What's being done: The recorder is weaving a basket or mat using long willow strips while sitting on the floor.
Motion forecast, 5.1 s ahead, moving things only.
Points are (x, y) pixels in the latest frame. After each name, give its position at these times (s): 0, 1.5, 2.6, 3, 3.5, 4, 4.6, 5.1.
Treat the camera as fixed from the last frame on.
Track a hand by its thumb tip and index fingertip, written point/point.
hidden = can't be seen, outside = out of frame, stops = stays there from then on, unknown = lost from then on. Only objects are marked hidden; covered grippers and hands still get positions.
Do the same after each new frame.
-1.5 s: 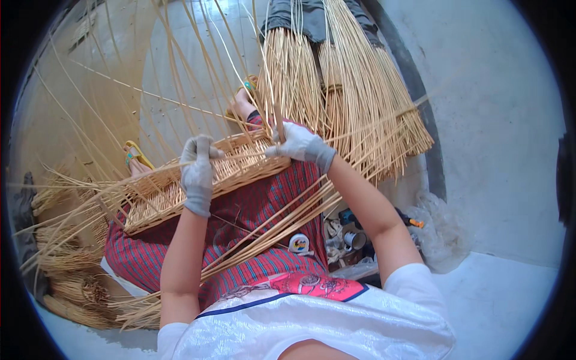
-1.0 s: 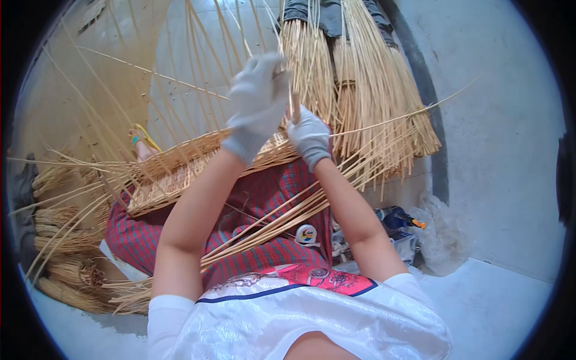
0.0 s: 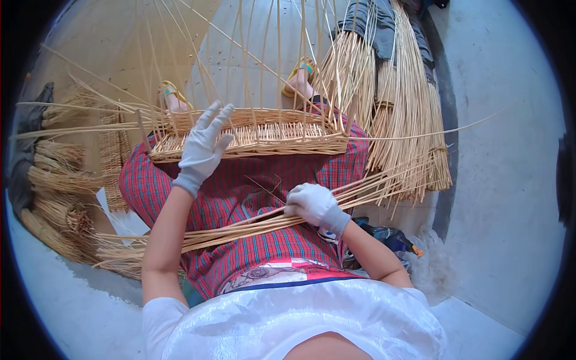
long willow strip: (292, 207) (379, 159) (296, 32) (291, 32) (365, 148) (382, 140) (340, 85) hidden
left hand: (229, 140)/(232, 113) (238, 132)/(244, 116) (269, 129)/(270, 139) (268, 131)/(268, 139) (281, 131)/(269, 143) (301, 128)/(297, 134) (307, 129)/(304, 137) (252, 175)/(254, 164)
right hand: (291, 209)/(293, 204) (346, 152)/(350, 150) (278, 61)/(300, 45) (274, 56)/(294, 50) (349, 144)/(334, 146) (354, 138)/(361, 135) (342, 88)/(350, 74) (285, 205)/(280, 202)

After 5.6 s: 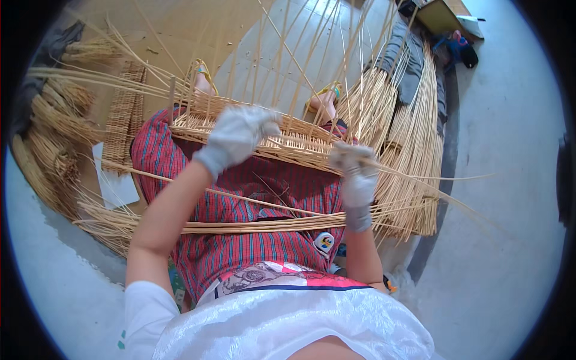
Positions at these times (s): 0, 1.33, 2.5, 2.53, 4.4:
long willow strip: (378, 167) (390, 171) (395, 171) (397, 172) (401, 175)
long willow strip: (378, 170) (372, 175) (381, 166) (386, 168) (390, 165)
left hand: (273, 133)/(277, 121) (263, 143)/(264, 121) (251, 131)/(265, 114) (248, 129)/(265, 111) (282, 137)/(271, 142)
right hand: (347, 157)/(346, 153) (354, 172)/(354, 169) (351, 163)/(352, 157) (363, 164)/(366, 159) (329, 166)/(325, 162)

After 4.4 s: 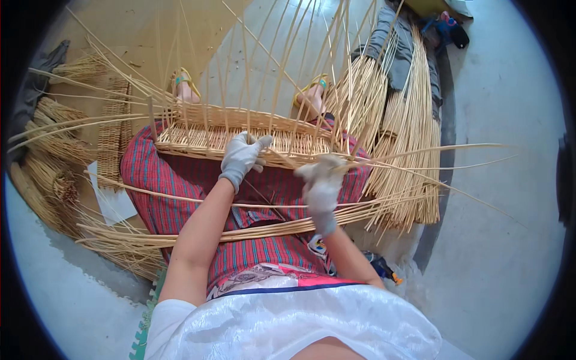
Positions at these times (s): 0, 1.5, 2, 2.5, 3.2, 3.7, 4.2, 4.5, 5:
long willow strip: (396, 167) (386, 162) (365, 94) hidden hidden hidden hidden hidden hidden
long willow strip: (383, 158) (396, 163) (413, 168) hidden hidden hidden hidden hidden hidden
long willow strip: (252, 206) (252, 206) (252, 206) (299, 175) (368, 148) (337, 181) (345, 166) (249, 61) (334, 160)
left hand: (268, 139)/(258, 145) (304, 123)/(292, 116) (333, 145)/(324, 142) (244, 168)/(246, 158) (242, 122)/(248, 107) (203, 102)/(223, 77) (250, 148)/(247, 137) (248, 141)/(246, 146) (250, 137)/(247, 141)
right hand: (316, 166)/(312, 161) (362, 151)/(359, 149) (360, 115)/(375, 113) (311, 180)/(321, 176) (345, 142)/(350, 140) (325, 166)/(331, 164) (317, 159)/(321, 158) (270, 89)/(265, 73) (318, 145)/(313, 141)

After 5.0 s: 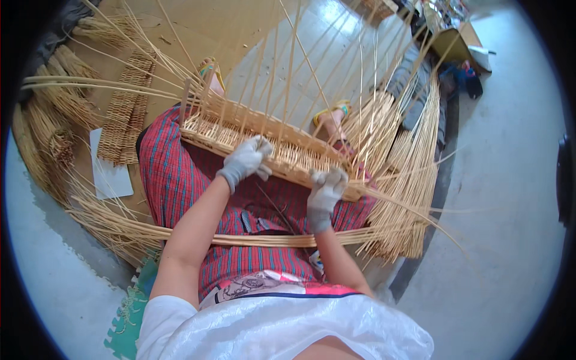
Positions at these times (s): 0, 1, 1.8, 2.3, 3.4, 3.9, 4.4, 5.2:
rectangular woven willow basket: (273, 146) (270, 148) (273, 149) (279, 154) (279, 153) (289, 156) (288, 151) (289, 167)
long willow strip: (364, 191) (405, 201) (425, 210) (437, 215) hidden hidden hidden hidden
left hand: (275, 147)/(270, 150) (302, 148)/(296, 155) (311, 148)/(292, 136) (334, 175)/(327, 174) (317, 179)/(333, 157) (268, 170)/(287, 144) (275, 166)/(292, 147) (276, 63)/(289, 48)
right hand: (338, 169)/(332, 165) (343, 179)/(347, 179) (361, 180)/(357, 175) (372, 172)/(377, 170) (332, 183)/(350, 159) (298, 182)/(325, 151) (284, 171)/(313, 148) (289, 191)/(313, 173)

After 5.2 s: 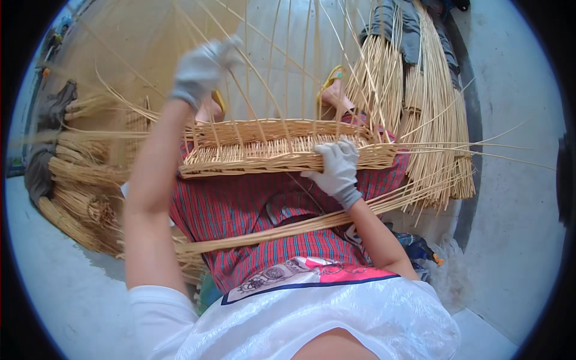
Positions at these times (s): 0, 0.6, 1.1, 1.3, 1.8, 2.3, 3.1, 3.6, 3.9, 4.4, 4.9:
rectangular woven willow basket: (286, 149) (265, 149) (261, 154) (261, 154) (275, 142) (271, 145) (275, 142) (279, 143) stops
long willow strip: hidden hidden (242, 182) (288, 165) (387, 160) (379, 171) (262, 48) (251, 72) (255, 60) (307, 113) (384, 114)
left hand: (233, 62)/(237, 43) (219, 86)/(221, 62) (192, 196)/(192, 188) (215, 189)/(214, 184) (200, 138)/(226, 107) (248, 139)/(243, 131) (260, 145)/(260, 152) (259, 144)/(258, 151) (257, 144)/(256, 152) (262, 151)/(258, 153) (252, 137)/(246, 141)
right hand: (301, 171)/(315, 146) (304, 170)/(312, 143) (308, 175)/(308, 174) (303, 184)/(302, 178) (368, 149)/(368, 147) (358, 163)/(357, 164) (259, 81)/(267, 56) (241, 106)/(248, 86) (261, 108)/(257, 74) (312, 123)/(303, 138) (333, 138)/(326, 145)

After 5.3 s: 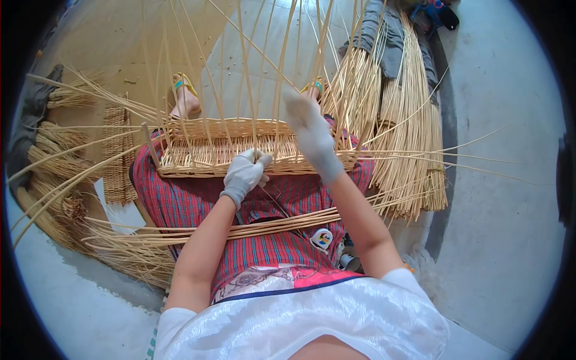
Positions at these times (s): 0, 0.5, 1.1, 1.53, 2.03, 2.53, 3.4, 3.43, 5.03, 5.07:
rectangular woven willow basket: (252, 148) (256, 154) (254, 155) (262, 155) (260, 154) (255, 150) (251, 146) stops
blue and white tape measure: (321, 238) (321, 238) (321, 238) (321, 238) (321, 238) (321, 238) (305, 188) (295, 190) (391, 127) (393, 128)
long willow strip: (311, 81) (369, 150) (319, 81) (388, 147) (406, 152) hidden hidden hidden hidden hidden
left hand: (269, 155)/(267, 159) (267, 141)/(256, 133) (298, 149)/(294, 154) (306, 135)/(289, 132) (337, 145)/(331, 145) (336, 142)/(329, 135) (285, 190)/(301, 191) (276, 186)/(297, 188) (141, 122)/(145, 117) (141, 122)/(144, 118)
right hand: (287, 115)/(289, 97) (343, 152)/(327, 157) (318, 110)/(320, 97) (370, 149)/(365, 144) (395, 134)/(398, 133) (351, 171)/(357, 163) (300, 193)/(298, 176) (290, 193)/(288, 174) (383, 123)/(388, 122) (384, 123)/(388, 122)

